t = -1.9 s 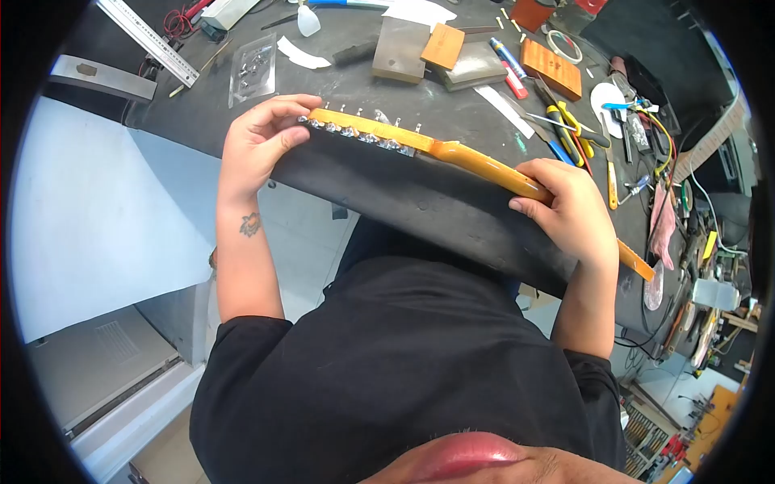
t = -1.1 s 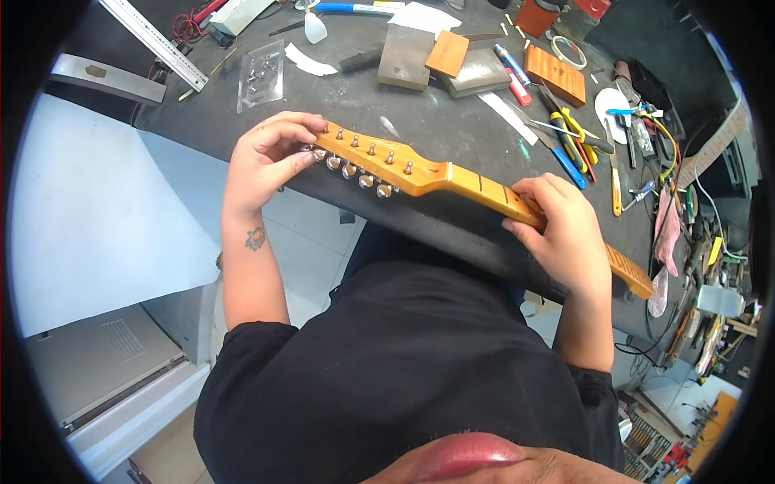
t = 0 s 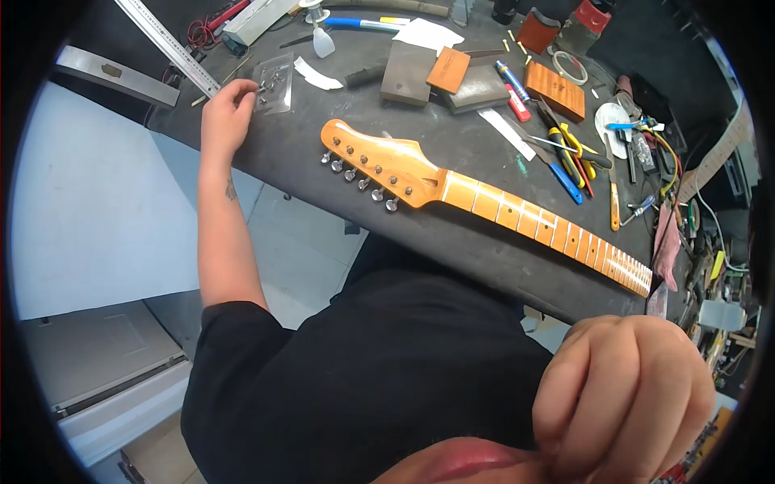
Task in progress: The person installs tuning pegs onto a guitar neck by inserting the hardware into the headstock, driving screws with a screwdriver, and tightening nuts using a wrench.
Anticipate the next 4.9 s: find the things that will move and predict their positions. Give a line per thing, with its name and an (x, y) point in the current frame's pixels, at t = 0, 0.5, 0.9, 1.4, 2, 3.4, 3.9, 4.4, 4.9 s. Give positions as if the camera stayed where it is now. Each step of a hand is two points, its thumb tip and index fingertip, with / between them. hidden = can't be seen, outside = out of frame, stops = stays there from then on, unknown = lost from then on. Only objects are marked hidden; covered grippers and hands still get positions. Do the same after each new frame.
clear plastic tray: (275, 83) (283, 80) (279, 84) (279, 82) (275, 86) (242, 83) stops
small metal washer: hidden hidden hidden hidden hidden hidden (262, 114) (298, 131) (347, 156)
left hand: (249, 96)/(252, 87) (269, 84)/(271, 79) (253, 76)/(255, 71) (282, 81)/(280, 77) (255, 76)/(255, 68) (268, 115)/(273, 102) (244, 102)/(243, 97) (259, 114)/(256, 107) (390, 186)/(393, 179)
right hand: outside/(625, 479) (464, 207)/(470, 205) (457, 211)/(462, 202) (454, 209)/(459, 199) stops

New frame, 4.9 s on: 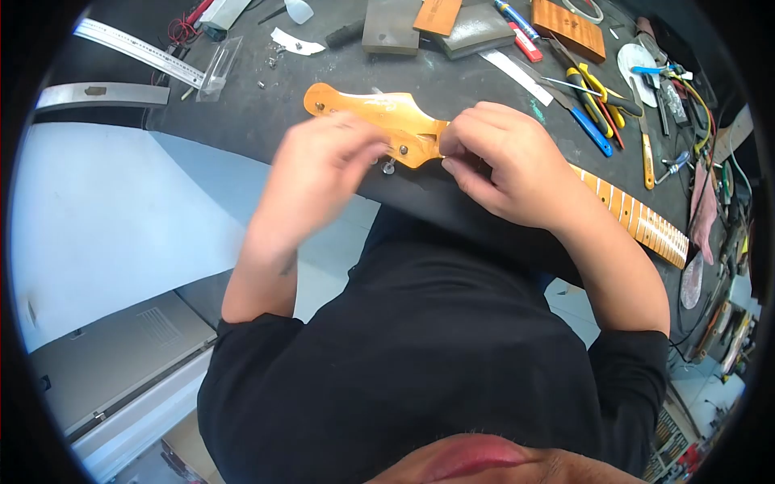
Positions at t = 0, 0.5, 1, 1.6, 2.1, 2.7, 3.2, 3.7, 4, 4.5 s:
small metal washer: (333, 120) (402, 149) stops
left hand: (378, 148)/(380, 139) (395, 149)/(383, 149) (363, 137)/(366, 127) (400, 150)/(402, 142) (402, 152)/(391, 149) (402, 155)/(392, 130) (260, 86)/(251, 68) (255, 66)/(256, 62) (277, 57)/(274, 59) (267, 38)/(261, 38)

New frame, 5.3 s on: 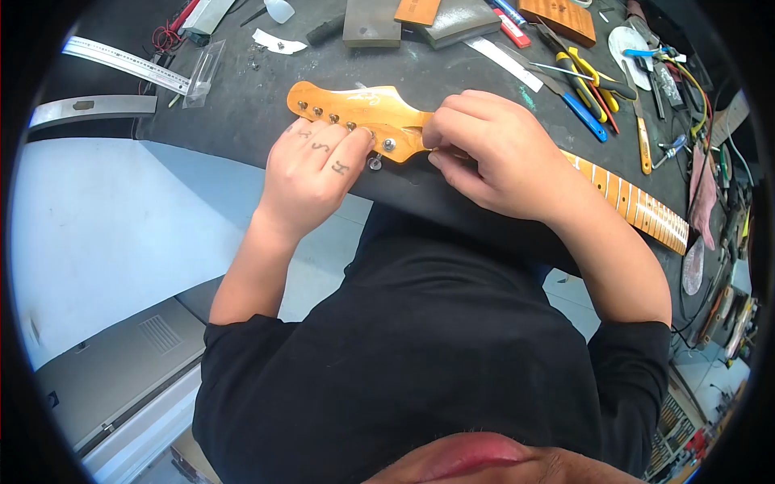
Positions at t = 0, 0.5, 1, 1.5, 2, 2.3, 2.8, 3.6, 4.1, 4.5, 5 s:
curved white paper strip: (279, 44) (279, 44) (279, 44) (279, 44) (279, 44) (279, 44) (280, 46) (287, 38) (288, 39) (278, 40) (264, 29)
left hand: (362, 145)/(365, 136) (332, 123)/(335, 111) (359, 139)/(365, 129) (359, 138)/(378, 106) (281, 46)/(283, 32) (253, 41)/(257, 27) (271, 30)/(267, 22) (287, 32)/(291, 22) (287, 31)/(281, 26) (281, 28)/(275, 28) (275, 25)/(275, 9)

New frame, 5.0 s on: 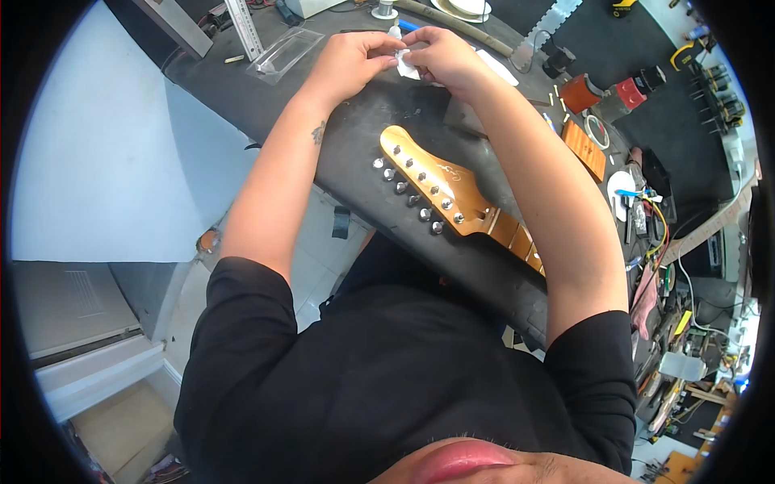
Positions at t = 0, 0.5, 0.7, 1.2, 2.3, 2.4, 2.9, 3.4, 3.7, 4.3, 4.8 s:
curved white paper strip: (407, 64) (417, 63) (415, 59) (426, 62) (438, 75) (439, 74) (443, 67) (447, 61) stops
left hand: (395, 60)/(402, 45) (396, 56)/(401, 49) (392, 51)/(397, 47) (385, 65)/(385, 56) (336, 39)/(337, 34) (340, 46)/(342, 40) (352, 59)/(354, 52) (370, 64)/(374, 56) (338, 52)/(342, 44) (349, 49)/(347, 45) (376, 63)/(381, 58)
right hand: (401, 57)/(402, 47) (404, 53)/(399, 48) (409, 52)/(403, 48) (412, 52)/(410, 46) (448, 62)/(445, 57) (450, 60)/(441, 52) (439, 47)/(442, 30) (462, 294)/(458, 276) (452, 296)/(451, 285) (455, 298)/(457, 287) (450, 295)/(450, 284)

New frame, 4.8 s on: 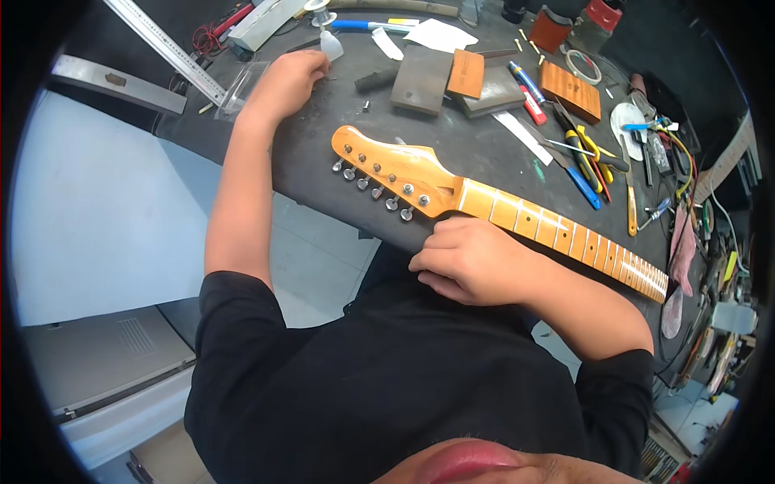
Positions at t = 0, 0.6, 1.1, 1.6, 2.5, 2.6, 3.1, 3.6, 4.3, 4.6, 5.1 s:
black and yellow screwdriver: (597, 155) (597, 155) (597, 155) (597, 155) (597, 155) (597, 155) (597, 155) (597, 155) (598, 154) (620, 133) (467, 126)
small metal string guide with screw: hidden hidden (466, 173) (462, 181) (462, 198) (457, 201) (399, 140) (401, 155) (409, 163) stops
left hand: (319, 72)/(323, 65) (324, 65)/(328, 60) (442, 168)/(457, 159) (447, 181)/(458, 171) (449, 197)/(460, 190) (445, 197)/(455, 191) (379, 138)/(391, 121) (390, 151)/(398, 150) (399, 161)/(408, 163) (399, 160)/(408, 157) (396, 168)/(409, 161)
right hand: (429, 283)/(425, 271) (433, 283)/(428, 271) (471, 189)/(480, 173) (470, 185)/(468, 183) (464, 211)/(476, 196) (462, 211)/(479, 193) (570, 162)/(581, 141) (625, 152)/(630, 143) (616, 171)/(615, 151) (649, 149)/(642, 125) (520, 123)/(499, 86)

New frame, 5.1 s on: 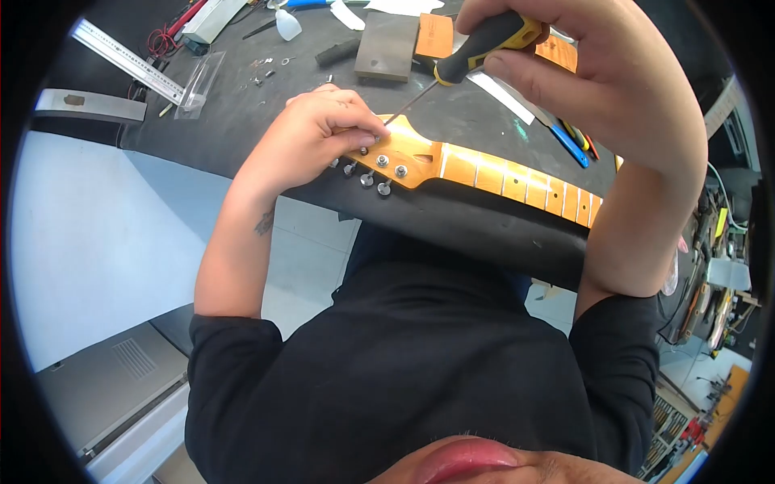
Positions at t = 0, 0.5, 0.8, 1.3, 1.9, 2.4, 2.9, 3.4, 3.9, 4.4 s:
black and yellow screwdriver: (443, 75) (417, 85) (404, 92) (372, 98) (359, 100) (359, 100) (341, 57) (327, 65) stops
right hand: (504, 69)/(477, 30) (469, 79)/(456, 49) (441, 85)/(441, 58) (408, 88)/(425, 71) (383, 97)/(412, 77) (371, 62)/(453, 63) (371, 83)/(367, 43) (374, 103)/(386, 65) (359, 103)/(400, 65) (298, 66)/(391, 53)

